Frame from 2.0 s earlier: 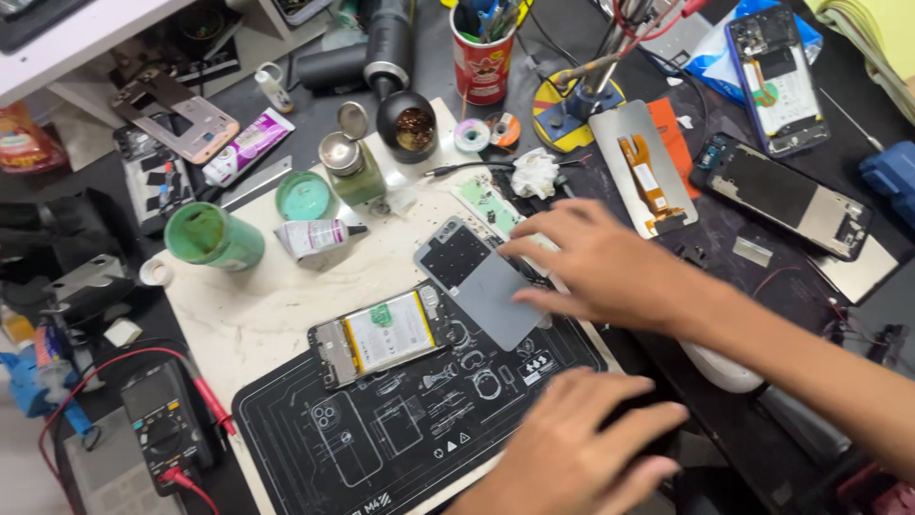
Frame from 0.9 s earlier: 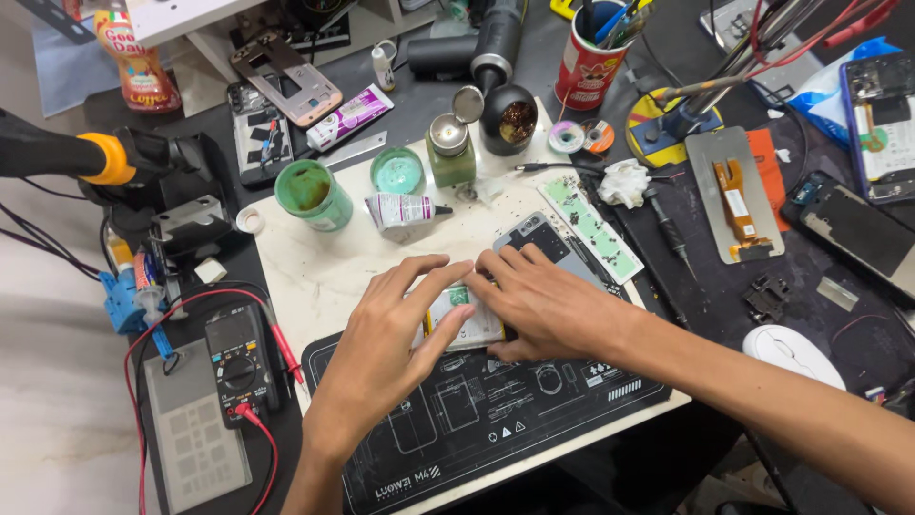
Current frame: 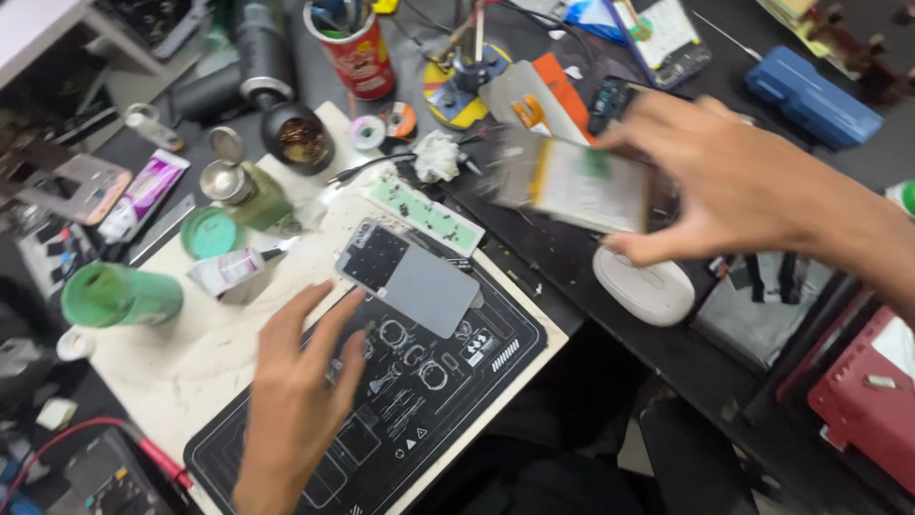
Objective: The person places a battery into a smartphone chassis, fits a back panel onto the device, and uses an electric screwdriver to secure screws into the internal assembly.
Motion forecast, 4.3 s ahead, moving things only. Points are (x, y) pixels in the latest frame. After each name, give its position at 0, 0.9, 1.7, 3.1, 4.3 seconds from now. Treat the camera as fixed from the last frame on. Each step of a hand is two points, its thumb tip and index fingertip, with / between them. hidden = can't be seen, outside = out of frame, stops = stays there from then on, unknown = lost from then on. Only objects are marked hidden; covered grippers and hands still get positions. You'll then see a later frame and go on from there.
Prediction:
smartphone with exposed battery and black screen: (579, 182) (512, 265) (420, 260) (505, 245) (614, 241)
phone back panel: (407, 278) (340, 291) (455, 344) (530, 218) (648, 223)
left hand: (359, 340)/(343, 294) (284, 292)/(273, 262) (397, 297)/(425, 288) (540, 286)/(521, 223) (637, 214)/(639, 181)
right hand: (616, 257)/(601, 150) (536, 321)/(530, 230) (467, 321)/(450, 236) (530, 273)/(558, 243) (788, 122)/(816, 53)

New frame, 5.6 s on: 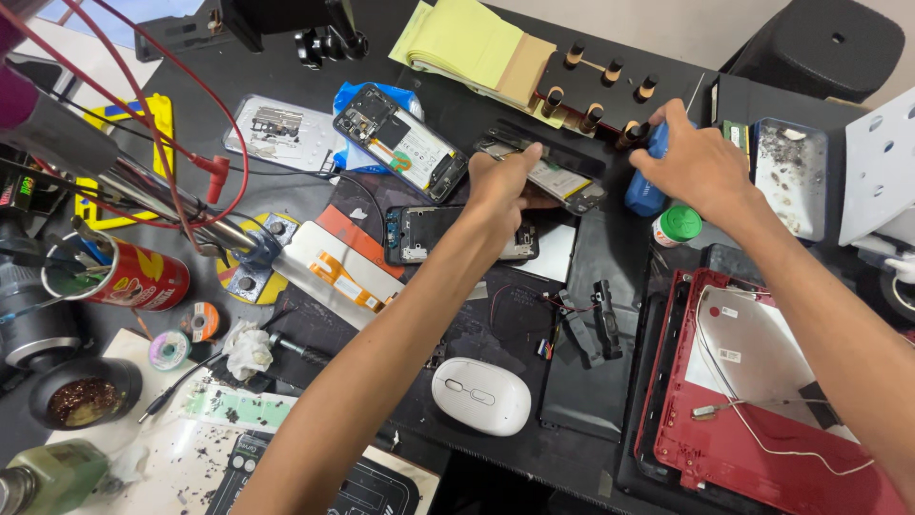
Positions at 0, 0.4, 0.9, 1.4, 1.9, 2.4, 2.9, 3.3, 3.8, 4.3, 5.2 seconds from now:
smartphone with exposed battery and black screen: (543, 175) (490, 198) (341, 400) (288, 508) (380, 410) (299, 442) (317, 439) (277, 482) outside outside outside
phone back panel: (550, 147) (531, 162) (531, 162) (531, 162) (531, 162) (531, 162) (531, 162) (531, 162) (531, 162) hidden hidden
blue electric screwdriver: (650, 169) (664, 161) (657, 289) (621, 308) (589, 106) (592, 78) (603, 89) (442, 239) (310, 312) (317, 320) (452, 439)
black clamp fixture with six knobs: (600, 93) (600, 93) (600, 93) (600, 93) (570, 86) (596, 95) (606, 98) (455, 240) (350, 308) (352, 322) (353, 316)
left hand: (536, 147)/(542, 158) (471, 176)/(476, 168) (319, 360)/(357, 367) (210, 446)/(351, 448) (363, 372)/(438, 354) (270, 439)/(363, 371) (299, 426)/(375, 357) (267, 471)/(316, 409) outside outside outside
right hand: (634, 160)/(665, 121) (647, 147)/(696, 100) (670, 277)/(627, 252) (579, 297)/(584, 272) (577, 146)/(587, 57) (587, 127)/(585, 49) (588, 134)/(574, 46) (438, 299)/(396, 194) (313, 358)/(296, 274) (315, 358)/(302, 275) (438, 434)/(413, 398)

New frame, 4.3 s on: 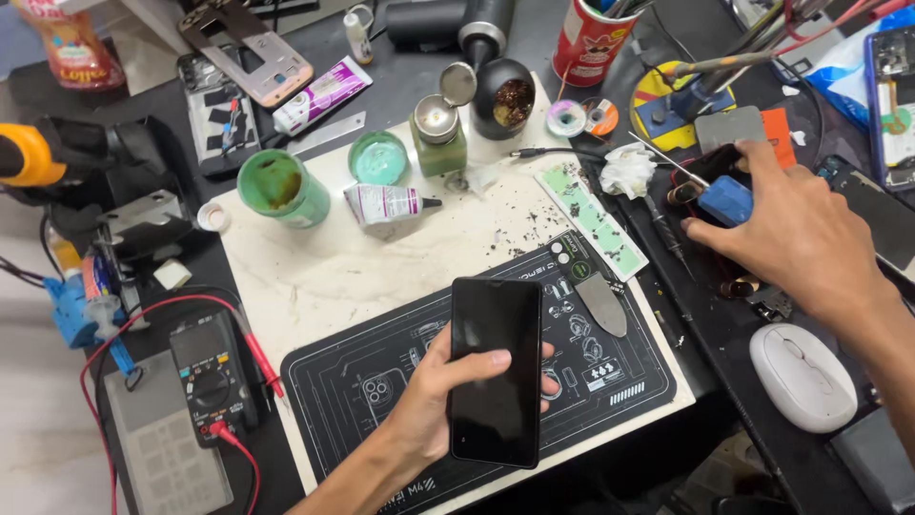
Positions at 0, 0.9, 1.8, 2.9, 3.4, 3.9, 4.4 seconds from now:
smartphone with exposed battery and black screen: (495, 372) (525, 393) (559, 375) (557, 355) (549, 365) (555, 385) (554, 380)
blue electric screwdriver: (729, 202) (792, 404) outside (788, 389) (777, 391) (771, 400) (772, 408)
black clamp fixture with six knobs: (722, 229) (750, 228) stops
left hand: (505, 354)/(525, 322) (553, 344)/(574, 319) (592, 340)/(605, 317) (597, 304)/(625, 280) (595, 302)/(621, 282) (606, 324)/(641, 304) (608, 326)/(631, 304)
right hand: (691, 231)/(751, 153) (803, 392)/(755, 339) (910, 484)/outside (743, 403)/(765, 338) (733, 408)/(760, 340) (728, 424)/(756, 350) (727, 430)/(754, 359)

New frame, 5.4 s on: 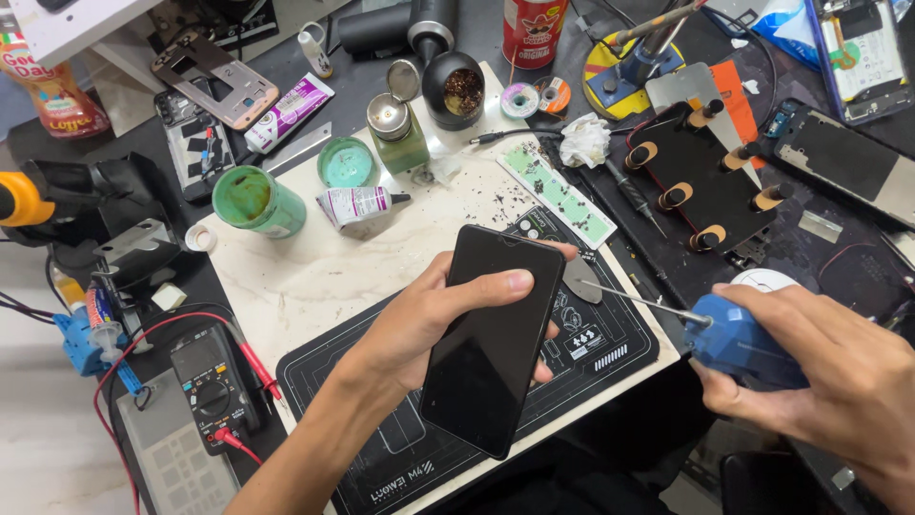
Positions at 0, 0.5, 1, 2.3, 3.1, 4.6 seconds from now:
smartphone with exposed battery and black screen: (493, 340) (494, 339) (494, 342) (491, 333) (483, 321) (473, 306)
blue electric screwdriver: (746, 343) (728, 343) (729, 343) (704, 357) (696, 360) (678, 383)
left hand: (526, 277)/(566, 259) (529, 276)/(567, 259) (531, 277)/(565, 261) (522, 260)/(565, 243) (514, 246)/(552, 228) (493, 227)/(530, 210)
right hand: (700, 360)/(725, 290) (685, 374)/(713, 301) (690, 366)/(716, 297) (672, 388)/(691, 314) (663, 394)/(679, 316) (658, 407)/(655, 342)

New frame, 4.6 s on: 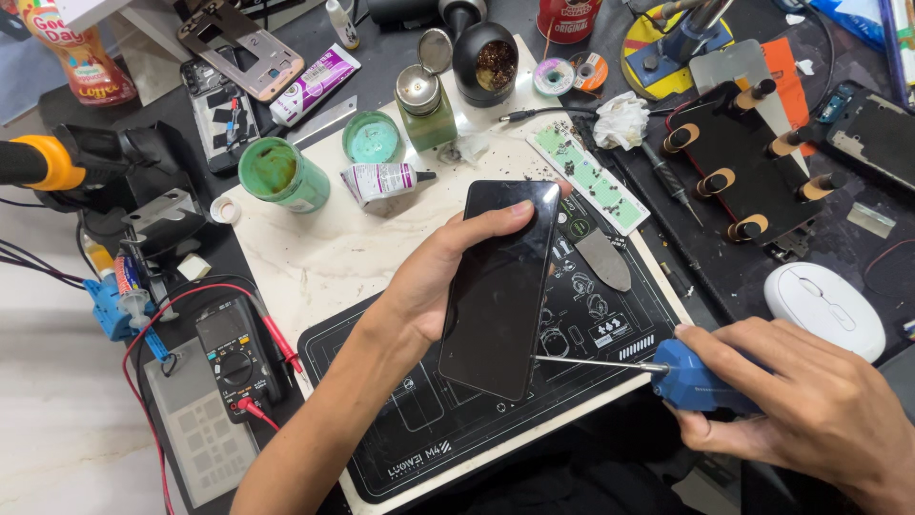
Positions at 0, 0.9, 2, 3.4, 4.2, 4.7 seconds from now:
smartphone with exposed battery and black screen: (499, 290) (501, 288) (492, 281) (495, 237) (521, 242) (522, 234)
blue electric screwdriver: (708, 379) (709, 377) (698, 385) (735, 358) (746, 349) (763, 368)
left hand: (524, 210)/(562, 193) (525, 210)/(562, 198) (510, 204)/(542, 198) (451, 185)/(467, 188) (483, 205)/(505, 208) (525, 242)/(538, 221)
right hand: (685, 402)/(685, 336) (686, 404)/(688, 332) (678, 411)/(673, 344) (703, 391)/(702, 316) (711, 381)/(718, 308) (756, 374)/(715, 311)

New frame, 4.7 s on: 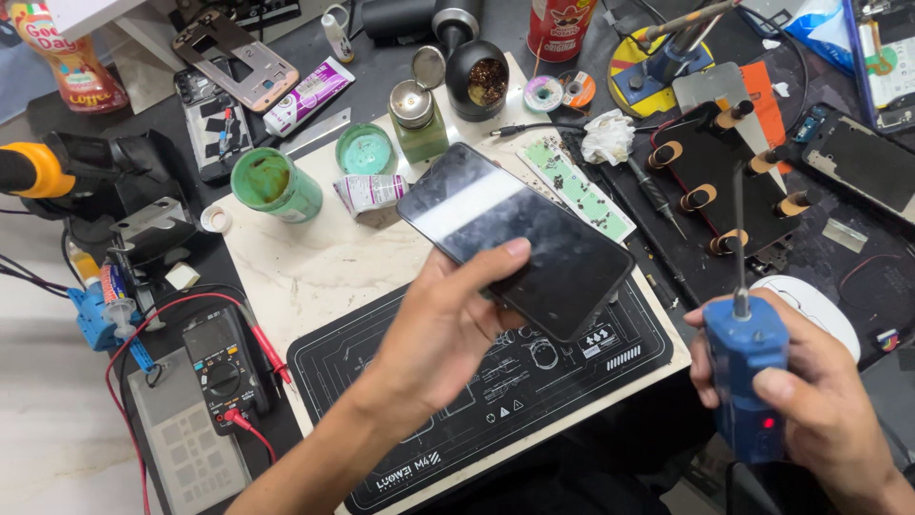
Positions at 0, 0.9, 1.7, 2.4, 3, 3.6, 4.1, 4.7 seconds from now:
smartphone with exposed battery and black screen: (516, 242) (573, 360) (455, 321) (440, 350) stops
blue electric screwdriver: (746, 375) (717, 399) (727, 359) (684, 370) (678, 375) stops
left hand: (520, 250)/(532, 230) (584, 347)/(602, 311) (519, 296)/(524, 302) (503, 336)/(507, 326) (502, 333)/(510, 322) (502, 337)/(502, 334) stops
right hand: (740, 380)/(700, 319) (668, 380)/(682, 332) (694, 387)/(696, 312) (659, 396)/(665, 324) (654, 409)/(658, 333) stops

